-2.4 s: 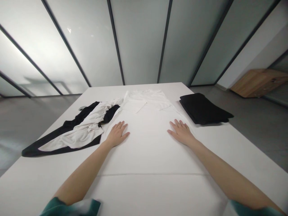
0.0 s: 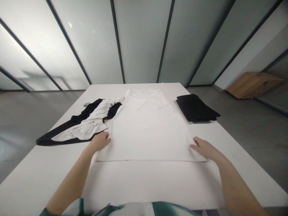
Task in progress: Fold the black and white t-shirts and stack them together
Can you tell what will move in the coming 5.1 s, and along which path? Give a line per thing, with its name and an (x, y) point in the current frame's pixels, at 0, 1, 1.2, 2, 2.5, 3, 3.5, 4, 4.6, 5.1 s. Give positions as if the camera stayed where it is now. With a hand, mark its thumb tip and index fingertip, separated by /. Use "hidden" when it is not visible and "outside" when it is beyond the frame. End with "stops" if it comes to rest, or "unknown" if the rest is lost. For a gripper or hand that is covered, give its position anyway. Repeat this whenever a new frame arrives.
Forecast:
white t-shirt: (147, 120) (146, 109) (146, 110) (150, 121) (147, 118) (147, 119) (148, 128) (149, 122) stops
left hand: (109, 139)/(108, 139) (131, 115)/(126, 110) (130, 116)/(125, 111) (114, 113)/(113, 111) (122, 108)/(121, 103) (124, 111)/(123, 108) (124, 122)/(122, 119) (120, 100)/(119, 101) (132, 132)/(128, 121) (133, 135)/(127, 123)
right hand: (190, 145)/(191, 144) (163, 114)/(166, 110) (164, 116)/(167, 112) (184, 118)/(184, 116) (174, 111)/(175, 107) (171, 112)/(171, 110) (175, 122)/(174, 120) (178, 99)/(177, 99) (166, 128)/(168, 122) (168, 131)/(170, 123)

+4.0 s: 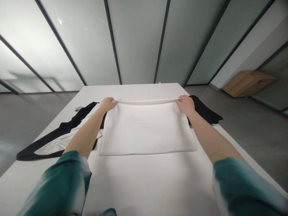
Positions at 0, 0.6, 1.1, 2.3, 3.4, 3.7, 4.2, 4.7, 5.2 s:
white t-shirt: (147, 126) (145, 126) (144, 126) (143, 122) (149, 127) (148, 128) (147, 111) (149, 106) (146, 119)
left hand: (115, 104)/(114, 105) (129, 138)/(124, 126) (130, 141)/(124, 128) (158, 151)/(158, 141) (134, 110)/(132, 105) (129, 106)/(129, 103) (128, 89)/(127, 89) (123, 112)/(125, 108) (125, 126)/(125, 125)
right hand: (177, 101)/(177, 101) (165, 133)/(167, 125) (168, 136)/(169, 127) (163, 118)/(166, 113) unknown

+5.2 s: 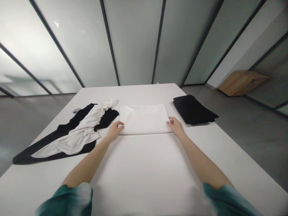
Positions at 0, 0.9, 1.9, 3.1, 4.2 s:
left hand: (123, 127)/(123, 126) (125, 130)/(124, 122) (130, 134)/(130, 128) (138, 113)/(136, 111) (128, 126)/(129, 120)
right hand: (168, 122)/(167, 119) (169, 122)/(167, 119) (155, 134)/(151, 130) unknown

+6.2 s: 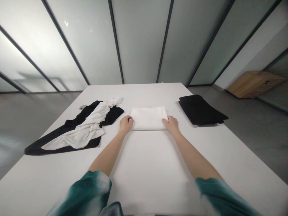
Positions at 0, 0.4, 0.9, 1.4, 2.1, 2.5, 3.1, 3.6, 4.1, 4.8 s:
white t-shirt: (149, 119) (150, 118) (151, 119) (151, 123) (231, 96) (229, 74) (201, 104) (204, 108) (206, 109) (209, 109)
right hand: (164, 119)/(165, 120) (164, 120)/(165, 120) (164, 119)/(163, 118) (162, 121)/(159, 120) (239, 95)/(251, 84) (229, 80)/(233, 72) (209, 109)/(210, 106) (213, 112)/(215, 109) unknown

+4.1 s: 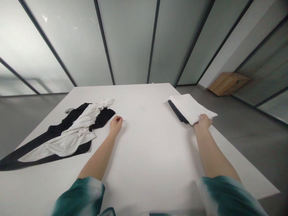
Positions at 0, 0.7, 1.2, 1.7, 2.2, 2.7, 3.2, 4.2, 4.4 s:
left hand: (121, 119)/(121, 119) (122, 120)/(123, 121) (122, 120)/(123, 121) (122, 120)/(123, 121) (124, 123)/(124, 121) (126, 124)/(126, 118) (132, 125)/(125, 117) stops

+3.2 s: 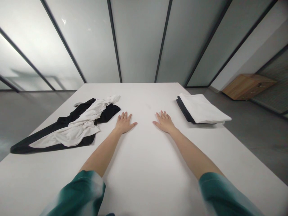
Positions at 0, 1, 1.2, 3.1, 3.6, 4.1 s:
white t-shirt: (81, 124) (81, 124) (81, 124) (111, 113) (143, 122) (142, 117)
left hand: (136, 122)/(130, 114) (136, 123)/(130, 115) (136, 123)/(130, 115) (123, 100)/(125, 102) (154, 128)/(151, 129) (140, 122)/(138, 117)
right hand: (153, 122)/(156, 114) (153, 121)/(156, 115) (154, 121)/(156, 115) (154, 121)/(156, 115) (167, 113)/(164, 111) (161, 118)/(161, 115)

